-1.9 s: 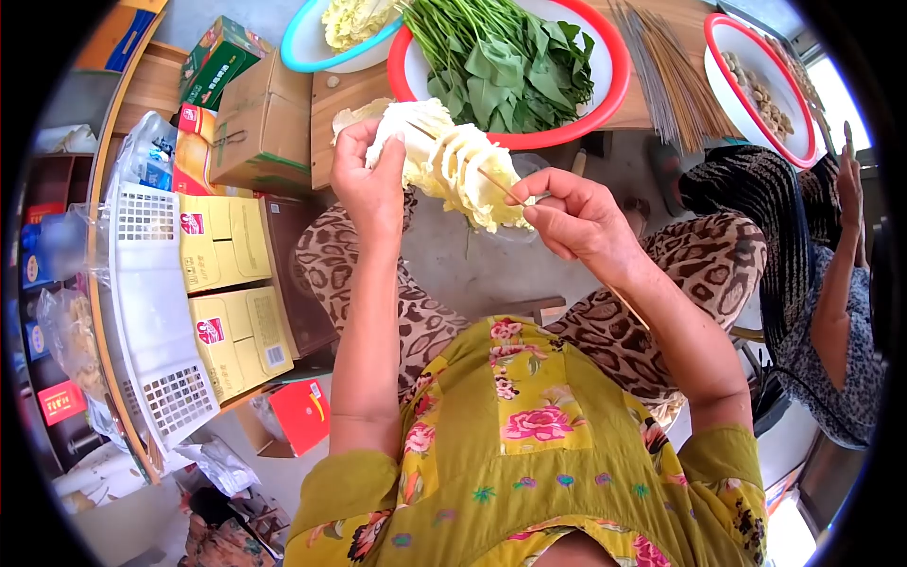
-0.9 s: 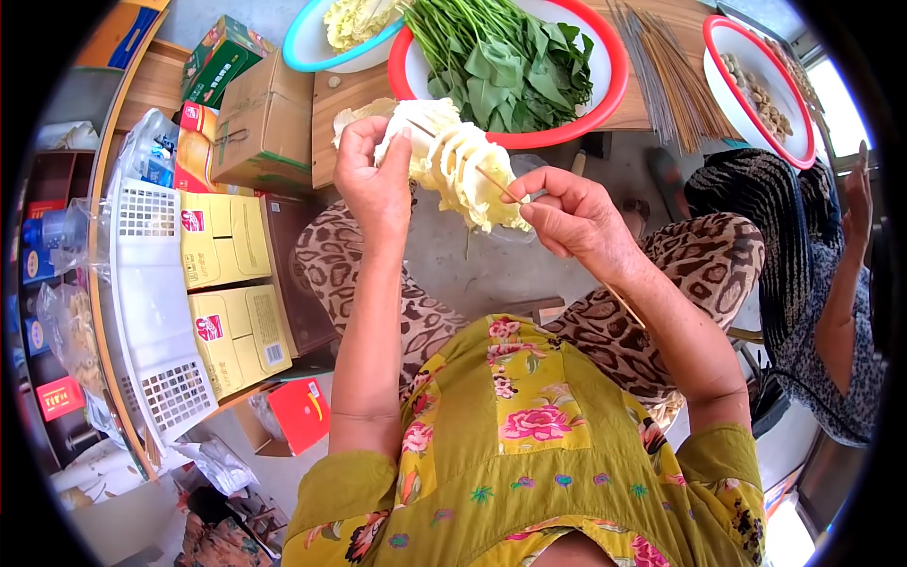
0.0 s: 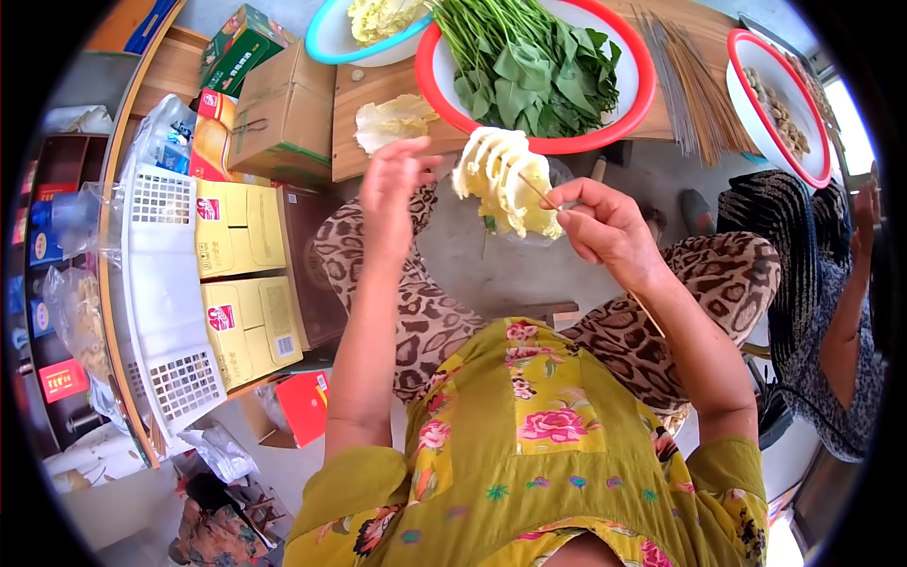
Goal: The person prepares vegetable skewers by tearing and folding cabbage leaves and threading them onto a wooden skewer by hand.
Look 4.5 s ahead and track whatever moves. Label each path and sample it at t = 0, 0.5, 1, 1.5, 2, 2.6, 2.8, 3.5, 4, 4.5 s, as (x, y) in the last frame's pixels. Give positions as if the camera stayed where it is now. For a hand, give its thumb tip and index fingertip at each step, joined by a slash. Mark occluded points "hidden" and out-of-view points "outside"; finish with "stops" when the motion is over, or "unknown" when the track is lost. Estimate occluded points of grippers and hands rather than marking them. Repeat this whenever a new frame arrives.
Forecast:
wooden skewer with cabbage leaves: (510, 181) (501, 182) (497, 181) (496, 178) (496, 177) (501, 176) (501, 177) (504, 169) (497, 167) (486, 164)
pale cabbage leaf: (393, 123) (393, 123) (390, 120) (392, 118) (445, 130) (458, 129) (458, 129) hidden hidden hidden
pale cabbage leaf: (396, 107) (396, 107) (396, 107) (396, 107) (396, 107) (396, 107) (396, 107) (396, 107) (395, 115) (375, 110)
left hand: (410, 157)/(409, 144) (367, 144)/(361, 147) (368, 139)/(355, 138) (376, 122)/(363, 116) (430, 131)/(413, 119) (437, 129)/(420, 119) (436, 130)/(422, 121) (439, 150)/(430, 131) (361, 127)/(360, 135) (348, 110)/(336, 106)
right hand: (560, 215)/(549, 208) (555, 214)/(545, 208) (549, 213)/(538, 206) (549, 214)/(538, 207) (552, 220)/(537, 212) (560, 219)/(542, 211) (557, 218)/(539, 211) (556, 207)/(541, 199) (556, 208)/(545, 197) (546, 208)/(533, 198)

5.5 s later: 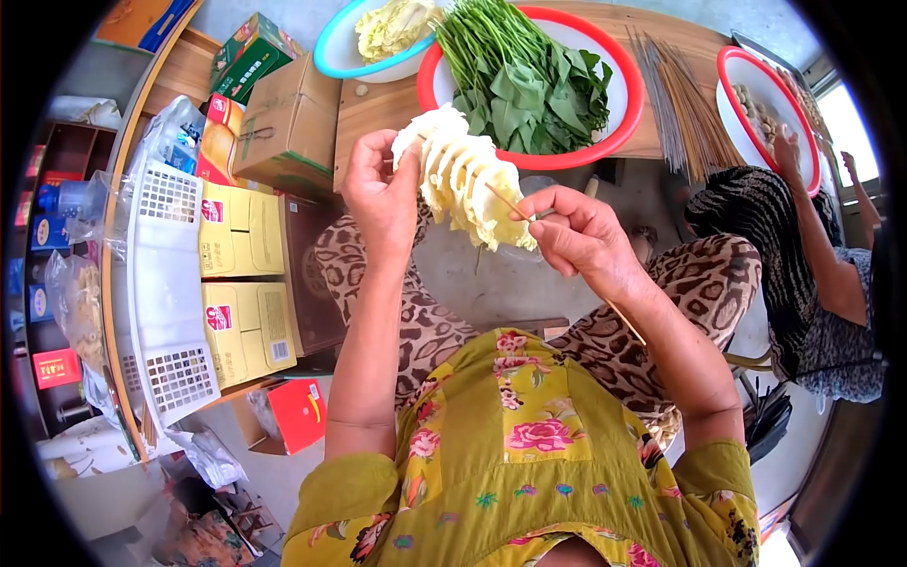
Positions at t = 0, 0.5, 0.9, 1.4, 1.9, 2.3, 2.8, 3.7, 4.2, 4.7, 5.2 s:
wooden skewer with cabbage leaves: (475, 184) (471, 185) (469, 211) (434, 244) (435, 243) (425, 250) (407, 264) (409, 274) (417, 286) (400, 300) (406, 305)
left hand: (411, 148)/(397, 132) (423, 162)/(409, 141) (439, 244)/(434, 228) (410, 257)/(389, 239) (409, 245)/(403, 221) (402, 253)/(392, 234) (368, 260)/(351, 252) (370, 273)/(356, 255) (378, 267)/(360, 258) (357, 279)/(324, 267) (368, 279)/(349, 271)
right hand: (534, 226)/(517, 220) (528, 224)/(514, 217) (520, 260)/(506, 251) (488, 305)/(476, 290) (478, 306)/(469, 288) (469, 315)/(460, 296) (469, 323)/(461, 307) (477, 342)/(465, 319) (476, 360)/(470, 337) (471, 376)/(466, 351) (467, 376)/(461, 353)

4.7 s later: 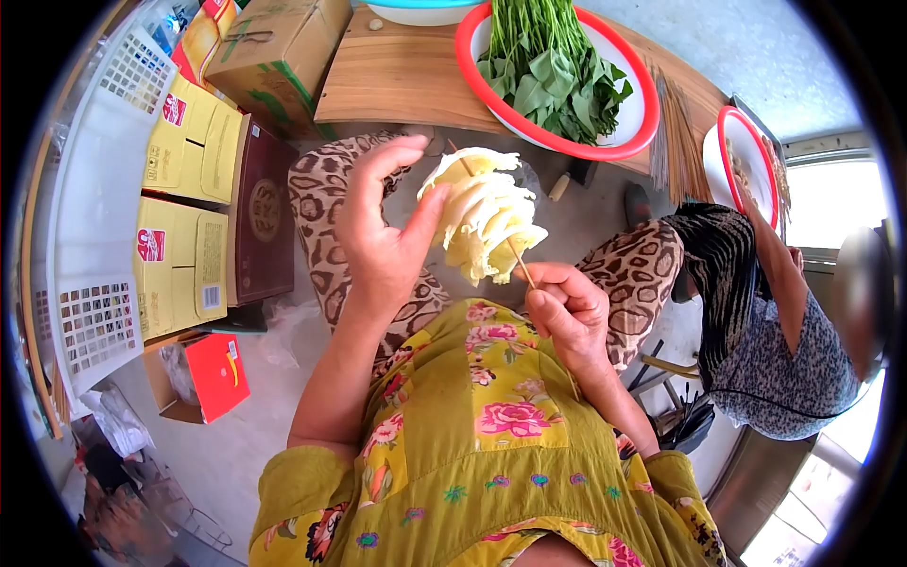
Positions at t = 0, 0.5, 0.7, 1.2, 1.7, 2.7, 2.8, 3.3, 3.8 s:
wooden skewer with cabbage leaves: (486, 213) (486, 220) (488, 221) (496, 191) (493, 195) (497, 216) stops
left hand: (440, 183)/(420, 158) (445, 187)/(436, 172) (446, 187)/(439, 164) (448, 215)/(451, 202) (480, 223)/(485, 195) (484, 225)/(492, 205) (482, 222)/(489, 201) (482, 233)/(479, 227) (467, 227)/(466, 213)
right hand: (534, 296)/(523, 274) (534, 295)/(520, 276) (536, 294)/(522, 275) (529, 257)/(518, 240) (514, 271)/(510, 252) (505, 290)/(509, 269) (507, 289)/(510, 269) (506, 290)/(506, 270) (513, 293)/(513, 270)

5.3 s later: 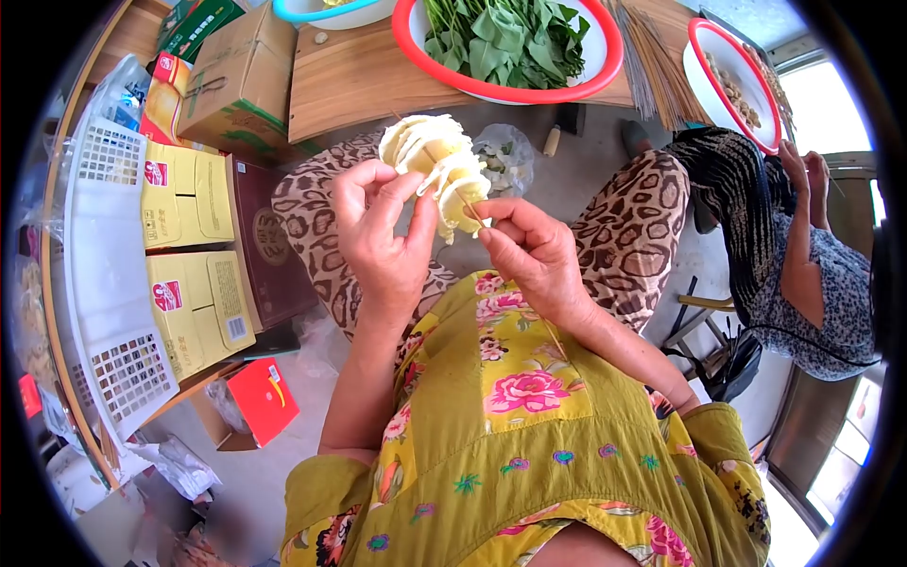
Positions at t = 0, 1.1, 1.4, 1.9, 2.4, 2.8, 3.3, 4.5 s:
wooden skewer with cabbage leaves: (445, 174) (453, 177) (449, 175) (443, 189) (439, 187) (440, 189) (450, 180) (412, 151)
left hand: (424, 196)/(417, 176) (427, 182)/(425, 165) (403, 171)/(395, 157) (410, 176)/(401, 163) (394, 172)/(388, 151) (395, 171)/(393, 157) (444, 204)/(438, 183) (463, 284)/(472, 285)
right hand: (484, 239)/(477, 219) (494, 239)/(484, 217) (492, 241)/(482, 217) (487, 248)/(477, 224) (487, 253)/(478, 229) (487, 248)/(474, 225) (491, 242)/(482, 225) (458, 210)/(450, 189)

